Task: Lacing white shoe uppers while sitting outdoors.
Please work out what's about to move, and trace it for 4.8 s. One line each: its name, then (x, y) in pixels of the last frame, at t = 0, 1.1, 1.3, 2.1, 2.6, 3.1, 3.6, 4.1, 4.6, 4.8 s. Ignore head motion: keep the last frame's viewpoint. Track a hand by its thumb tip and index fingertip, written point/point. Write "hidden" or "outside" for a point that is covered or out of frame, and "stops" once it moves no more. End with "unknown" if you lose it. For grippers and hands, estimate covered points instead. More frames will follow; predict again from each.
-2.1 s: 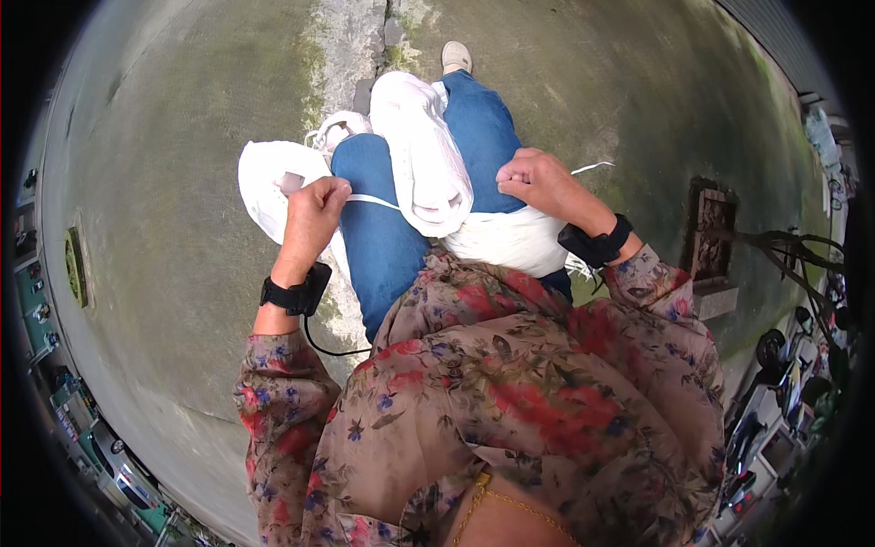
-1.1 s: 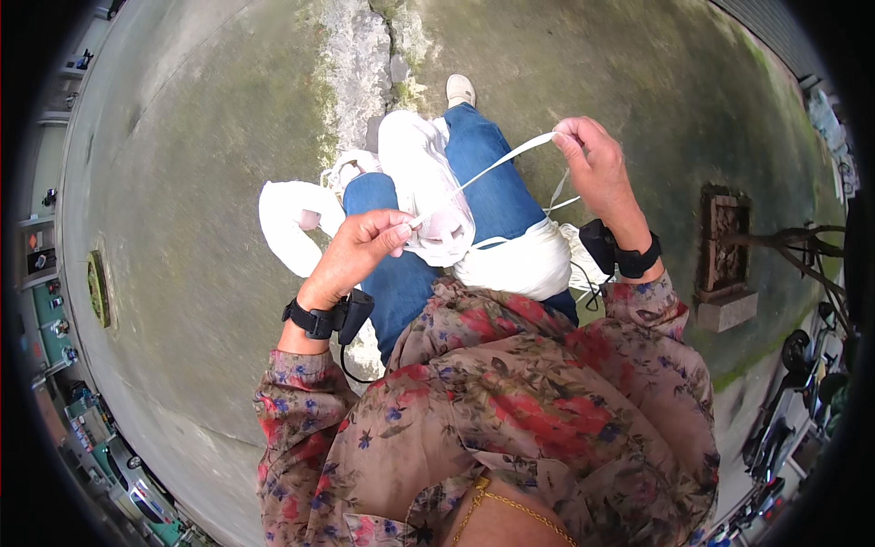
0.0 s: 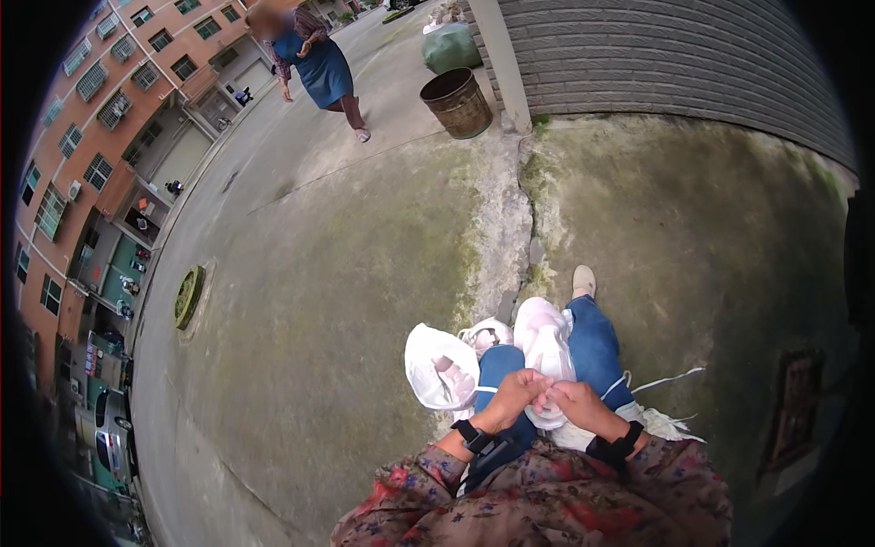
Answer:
white flat shoelace: (547, 390) (556, 356) (556, 355) (554, 354) (548, 348) (498, 350) (523, 359) (531, 362) (560, 353) (563, 343)
left hand: (548, 381)/(549, 386) (549, 358)/(541, 353) (549, 358)/(541, 350) (548, 361)/(540, 350) (545, 354)/(542, 351) (330, 333)/(326, 339) (212, 390)/(221, 389) (311, 342)/(305, 339) (533, 360)/(533, 361) (547, 356)/(548, 359)
right hand: (551, 394)/(548, 401) (566, 357)/(568, 359) (565, 356)/(568, 358) (565, 353)/(561, 351) (555, 353)/(554, 345) (621, 353)/(621, 349) (790, 295)/(787, 282) (717, 297)/(711, 292) (574, 367)/(577, 368) (573, 353)/(573, 352)

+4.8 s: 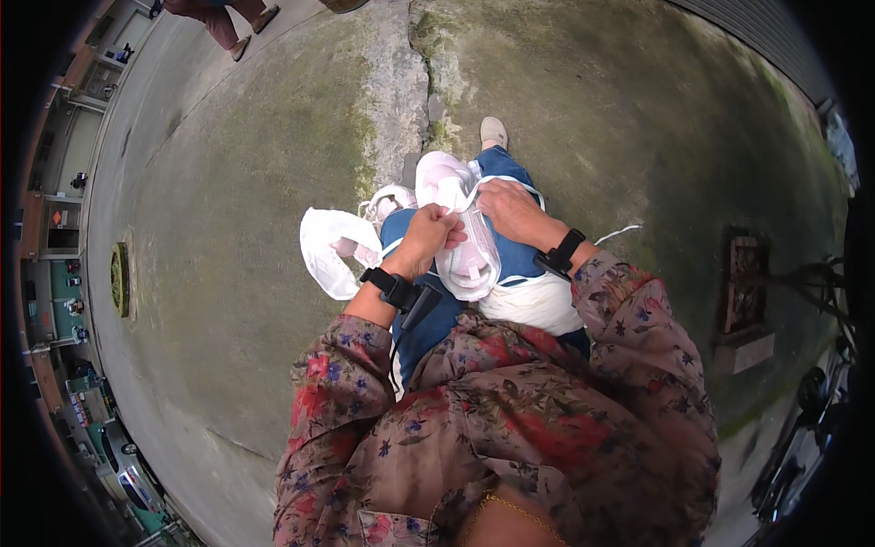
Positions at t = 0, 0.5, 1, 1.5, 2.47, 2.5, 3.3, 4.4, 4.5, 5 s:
white flat shoelace: (472, 198) (468, 193) (466, 202) (503, 179) (476, 176) (475, 176) (455, 224) (445, 207) (448, 204) (460, 201)
left hand: (454, 215)/(457, 219) (459, 209)/(463, 211) (440, 204)/(445, 192) (483, 199)/(478, 194) (475, 183)/(476, 176) (479, 183)/(480, 177) (435, 227)/(435, 235) (430, 220)/(429, 223) (432, 219)/(432, 222) (444, 215)/(441, 214)
right hand: (486, 208)/(485, 208) (484, 210)/(478, 207) (475, 230)/(487, 218) (493, 225)/(489, 215) (465, 233)/(458, 227) (460, 231)/(456, 224) (466, 231)/(470, 228) (460, 211)/(464, 205) (457, 207)/(462, 201) (456, 204)/(460, 203)

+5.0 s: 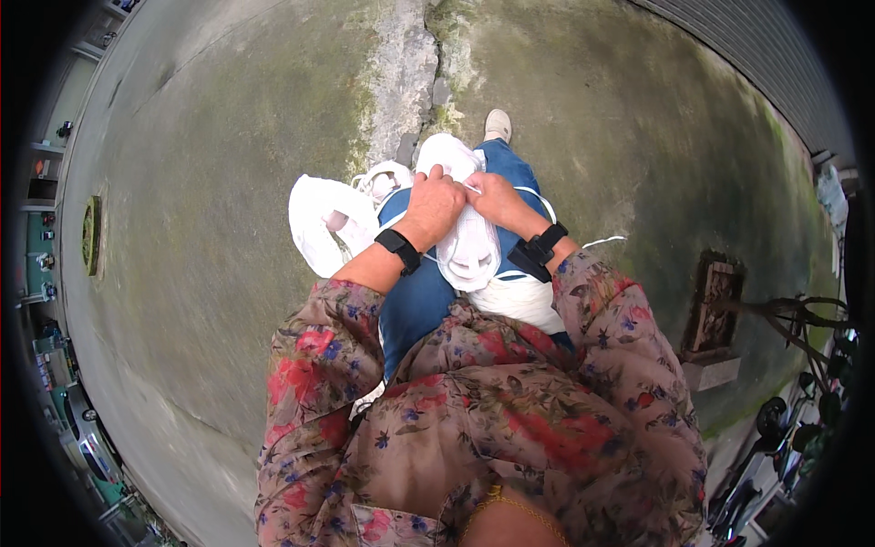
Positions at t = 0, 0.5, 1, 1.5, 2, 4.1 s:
white flat shoelace: (468, 187) (465, 200) (462, 200) (456, 199) (482, 202) (543, 132)
left hand: (449, 199)/(446, 198) (453, 224)/(446, 207) (442, 221)/(440, 212) (440, 222)/(442, 210) (471, 251)/(480, 240) (470, 181)/(483, 166)
right hand: (463, 189)/(466, 189) (465, 212)/(470, 214) (454, 219)/(462, 221) (453, 215)/(462, 218) (499, 271)/(503, 271) unknown

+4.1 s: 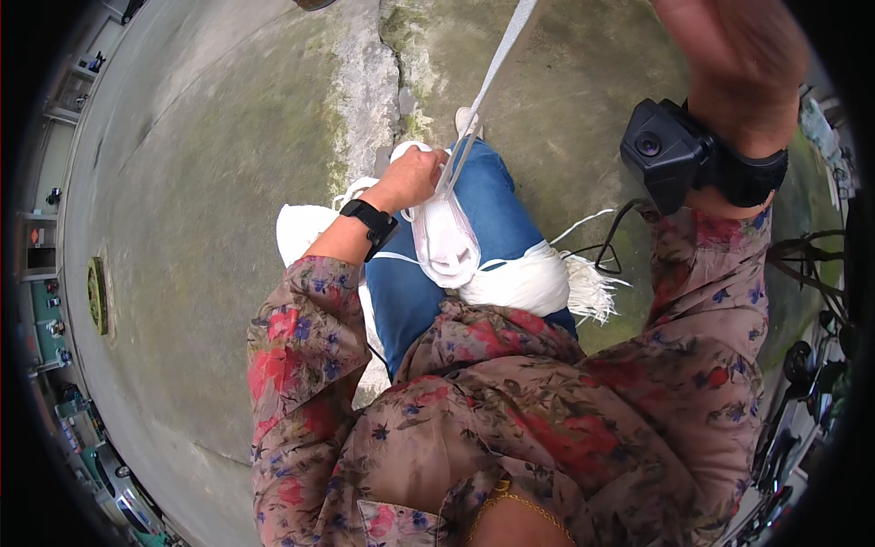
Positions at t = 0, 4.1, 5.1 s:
white flat shoelace: (472, 116) (442, 187) (440, 191)
left hand: (436, 180)/(446, 163) (179, 177)/(191, 175) (405, 214)/(403, 216)

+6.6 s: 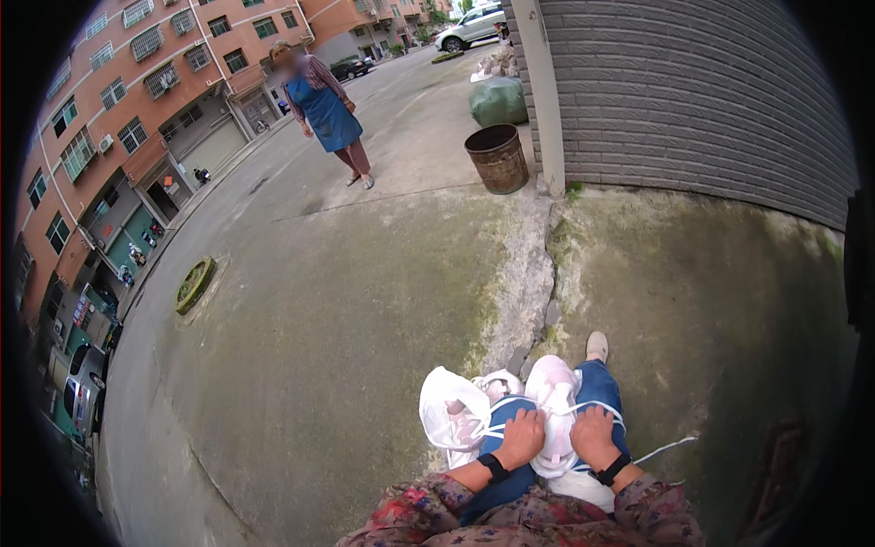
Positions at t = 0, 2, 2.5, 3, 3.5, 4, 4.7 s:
left hand: (539, 431)/(540, 419) (551, 392)/(551, 390) (538, 409)/(534, 407) (548, 411)/(543, 405) (559, 411)/(549, 416) (537, 422)/(537, 419) (537, 412)/(536, 406)
right hand: (574, 429)/(582, 424) (816, 328)/(808, 325) (574, 433)/(584, 429) (574, 448)/(583, 439) (583, 458)/(590, 454) (579, 481)/(588, 479) (653, 449)/(654, 450)

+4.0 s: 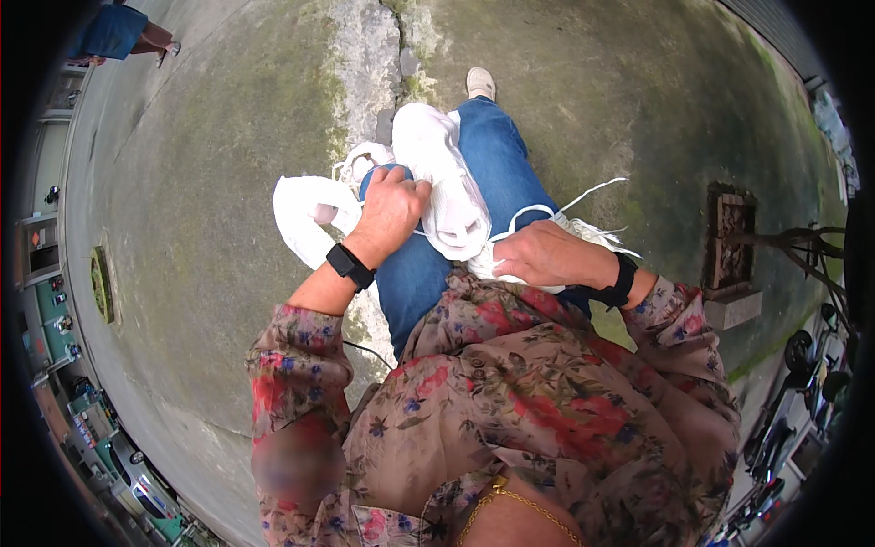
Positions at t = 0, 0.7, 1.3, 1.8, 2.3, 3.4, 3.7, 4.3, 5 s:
white flat shoelace: (454, 191) (462, 178) (458, 185) (459, 183) (439, 181) (477, 164) (455, 164) (447, 179) (440, 182)
left hand: (417, 196)/(416, 192) (413, 182)/(410, 174) (416, 207)/(416, 199) (434, 163)/(432, 180) (413, 182)/(410, 182) (471, 168)/(482, 152) (249, 140)/(264, 141) (416, 191)/(414, 204) (413, 199)/(411, 203)
right hand: (505, 264)/(517, 258) (592, 203)/(593, 203) (451, 226)/(456, 226) (445, 214)/(451, 217) (444, 193)/(443, 187) unknown

